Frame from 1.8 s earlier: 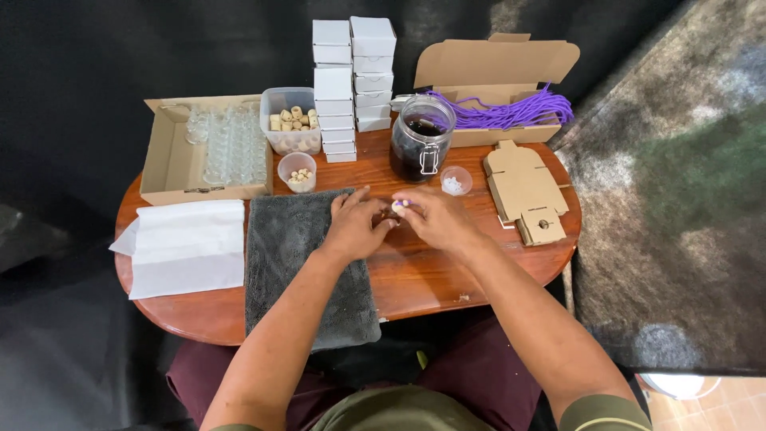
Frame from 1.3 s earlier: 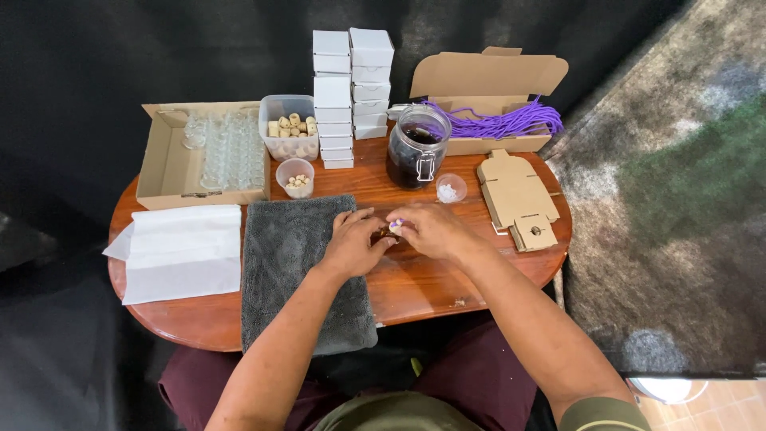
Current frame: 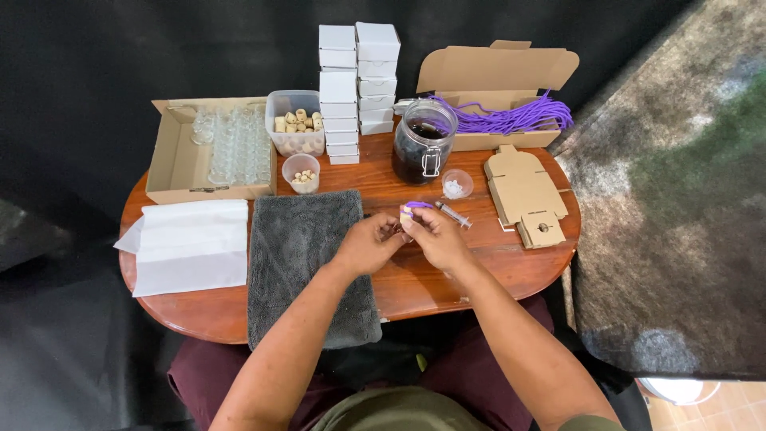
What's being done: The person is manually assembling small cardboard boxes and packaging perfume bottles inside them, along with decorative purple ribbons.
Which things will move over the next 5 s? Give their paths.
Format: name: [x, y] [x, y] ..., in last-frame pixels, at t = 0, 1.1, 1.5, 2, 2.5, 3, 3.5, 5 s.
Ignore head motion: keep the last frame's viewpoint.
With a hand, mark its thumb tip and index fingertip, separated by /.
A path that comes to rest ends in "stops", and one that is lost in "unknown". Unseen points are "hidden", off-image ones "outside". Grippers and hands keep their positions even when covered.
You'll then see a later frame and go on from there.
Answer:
left hand: [406, 239]/[402, 228] [413, 242]/[405, 219] [410, 242]/[392, 216] [405, 238]/[394, 223] [398, 236]/[400, 221] [414, 245]/[405, 223] [405, 244]/[397, 231] [395, 236]/[398, 227]

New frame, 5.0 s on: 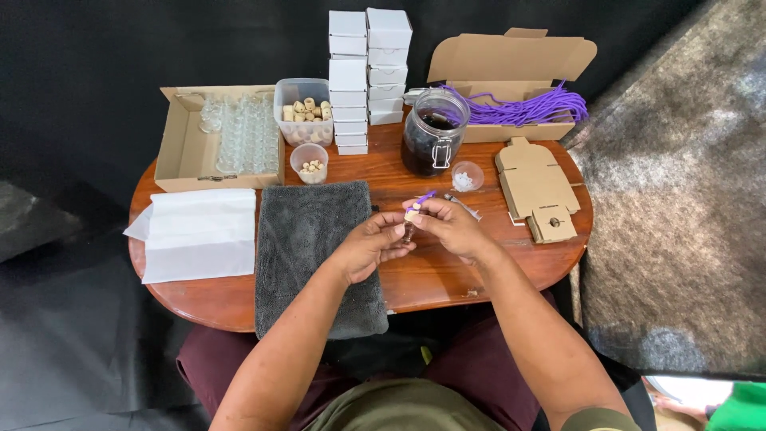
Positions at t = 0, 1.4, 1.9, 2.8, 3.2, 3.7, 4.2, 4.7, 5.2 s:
small glass perfume bottle: [406, 233] [402, 226] [403, 230] [399, 224] [402, 227] [398, 223] [398, 222] [392, 199] [389, 195]
wooden cap with purple cord: [413, 211] [411, 210] [412, 209] [407, 205] [410, 210] [403, 212] [401, 212] [392, 185] [387, 177]
left hand: [405, 228]/[408, 219] [412, 233]/[402, 227] [405, 222]/[404, 222] [421, 236]/[395, 218] [409, 237]/[401, 218] [398, 233]/[392, 212] [399, 231]/[394, 215] [394, 202]/[386, 192] [388, 214]/[379, 196]
right hand: [409, 217]/[402, 206] [407, 217]/[401, 208] [409, 215]/[402, 201] [405, 217]/[403, 201] [408, 220]/[405, 205] [409, 229]/[405, 206] [534, 216]/[554, 200] [540, 237]/[555, 221] [583, 230]/[589, 227]

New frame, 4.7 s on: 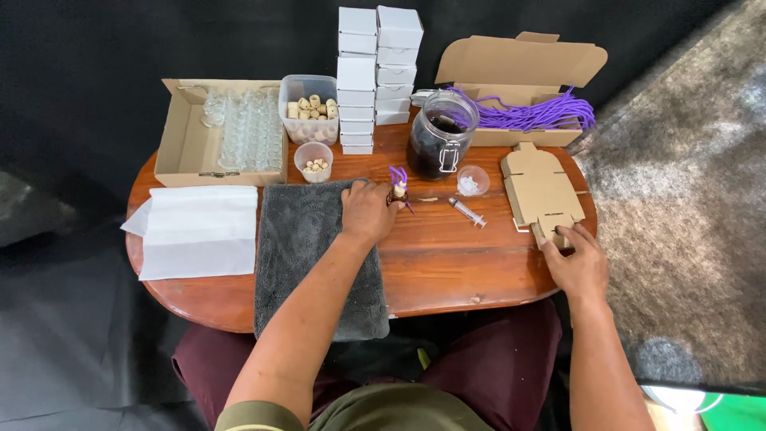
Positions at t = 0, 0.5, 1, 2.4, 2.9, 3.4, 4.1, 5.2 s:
small foldable cardboard box: [545, 192] [550, 200] [453, 277] [404, 255] [404, 253] [405, 253] [406, 247] [408, 257]
left hand: [398, 204]/[390, 192] [393, 216]/[384, 197] [380, 210]/[411, 222] [393, 234]/[388, 213] [389, 231]/[385, 217] [390, 231]/[384, 217] [384, 232]/[377, 202] [396, 235]/[399, 223]
right hand: [543, 244]/[559, 228] [589, 239]/[595, 236] [537, 285]/[523, 266] [420, 235]/[421, 215] [420, 228]/[423, 206] [425, 227]/[428, 217] [428, 233]/[433, 219] [436, 213]/[424, 215]

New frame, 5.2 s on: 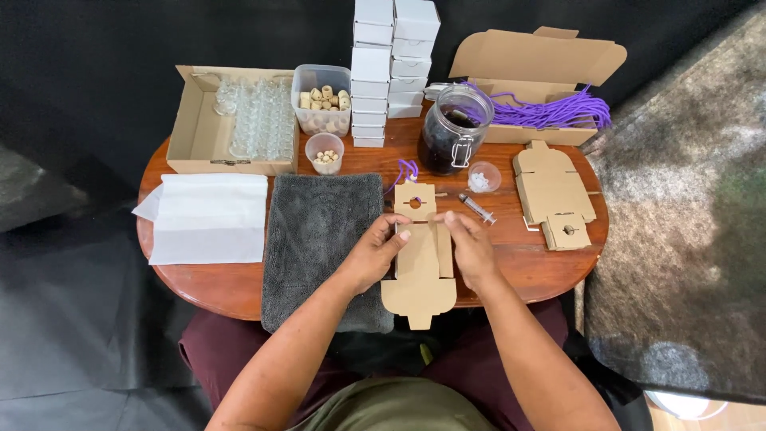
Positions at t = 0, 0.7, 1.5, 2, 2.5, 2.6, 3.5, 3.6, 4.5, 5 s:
small foldable cardboard box: [418, 255] [419, 258] [416, 265] [414, 263] [414, 263] [414, 264] [418, 267] [420, 267] stops
right hand: [447, 212]/[434, 213] [444, 218]/[440, 209] [441, 220]/[436, 216] [449, 221]/[441, 207] [431, 227]/[433, 210] [434, 226]/[432, 210] [436, 227]/[430, 214] [437, 230]/[431, 215] stops

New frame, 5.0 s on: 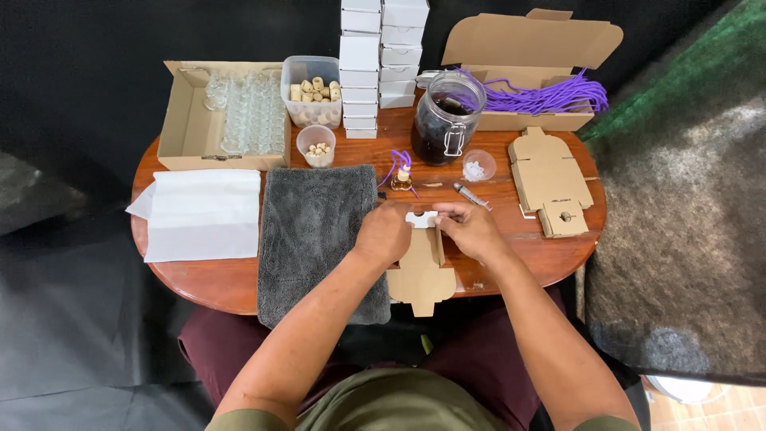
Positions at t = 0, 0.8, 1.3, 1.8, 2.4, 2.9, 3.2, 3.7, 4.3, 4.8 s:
small foldable cardboard box: [421, 260] [419, 262] [418, 262] [417, 261] [417, 261] [435, 255] [432, 258] [426, 261] [421, 254] [417, 240]
left hand: [409, 224]/[410, 207] [402, 222]/[405, 218] [400, 220]/[403, 219] [398, 218]/[401, 215] [397, 219]/[400, 219] [402, 225]/[400, 212] [403, 226]/[398, 225] [418, 243]/[412, 236] [404, 240]/[397, 243] [404, 237]/[402, 235]
right hand: [437, 221]/[434, 205] [431, 223]/[434, 218] [426, 219]/[429, 213] [427, 217]/[427, 216] [426, 218]/[431, 220] [426, 229]/[430, 225] [420, 231]/[414, 220] [429, 236]/[420, 233] [417, 237]/[416, 230] [410, 254]/[409, 244]

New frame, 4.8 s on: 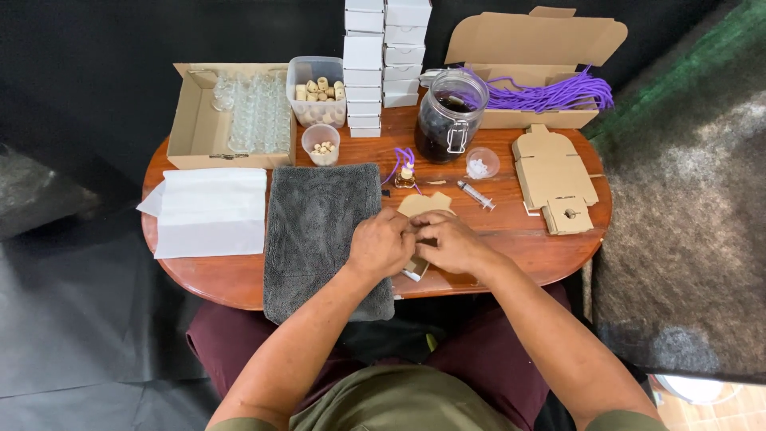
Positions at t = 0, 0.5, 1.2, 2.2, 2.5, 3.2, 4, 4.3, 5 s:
left hand: [408, 234]/[406, 232] [433, 251]/[423, 235] [443, 272]/[428, 238] [444, 281]/[427, 228] [407, 282]/[402, 235] [409, 237]/[396, 211] [415, 229]/[403, 225] [408, 219]/[404, 213] [409, 223]/[402, 203]
right hand: [414, 251]/[413, 241] [433, 239]/[435, 228] [435, 240]/[430, 226] [427, 251]/[424, 244] [441, 247]/[435, 238] [457, 223]/[462, 209] [446, 224]/[452, 213] [456, 214]/[457, 205] [443, 219]/[441, 199]

